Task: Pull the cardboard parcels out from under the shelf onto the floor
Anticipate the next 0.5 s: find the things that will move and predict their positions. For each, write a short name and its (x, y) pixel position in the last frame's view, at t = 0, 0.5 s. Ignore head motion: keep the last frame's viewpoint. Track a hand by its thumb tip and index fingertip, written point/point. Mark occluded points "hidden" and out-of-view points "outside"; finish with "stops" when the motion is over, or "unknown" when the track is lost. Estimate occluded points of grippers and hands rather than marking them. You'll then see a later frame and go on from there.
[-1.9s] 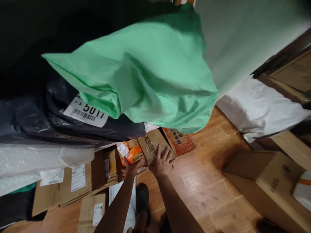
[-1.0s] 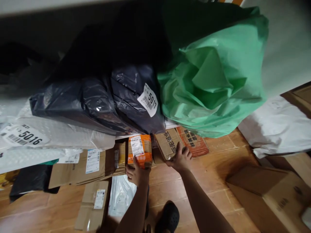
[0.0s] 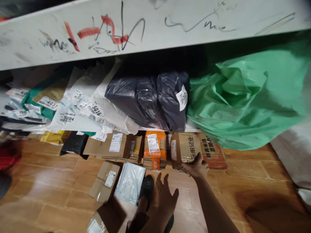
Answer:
left hand: (173, 191)/(166, 175) (158, 173)/(145, 165)

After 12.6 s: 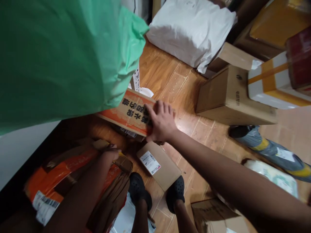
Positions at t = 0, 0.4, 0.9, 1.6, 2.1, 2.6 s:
orange printed fruit box: (134, 115) (198, 139) (198, 146) stops
cardboard box with orange tape: (80, 188) (78, 189) (75, 188) (81, 178) (85, 175) (98, 165)
small plain brown box with white label: (158, 166) (158, 166) (158, 166) (168, 153) (183, 141) (183, 141)
flat cardboard box with green print: (129, 133) (129, 133) (129, 133) (129, 133) (129, 133) (145, 125)
left hand: (122, 153)/(119, 152) (118, 156)/(120, 153) (116, 156)/(120, 154) (116, 154)/(119, 152) (119, 154)/(120, 152) (120, 154)/(119, 152)
right hand: (148, 142)/(147, 104) (200, 159)/(219, 142) (167, 160)/(174, 147) (153, 154)/(147, 147) (150, 134)/(155, 129) (145, 121)/(141, 116)

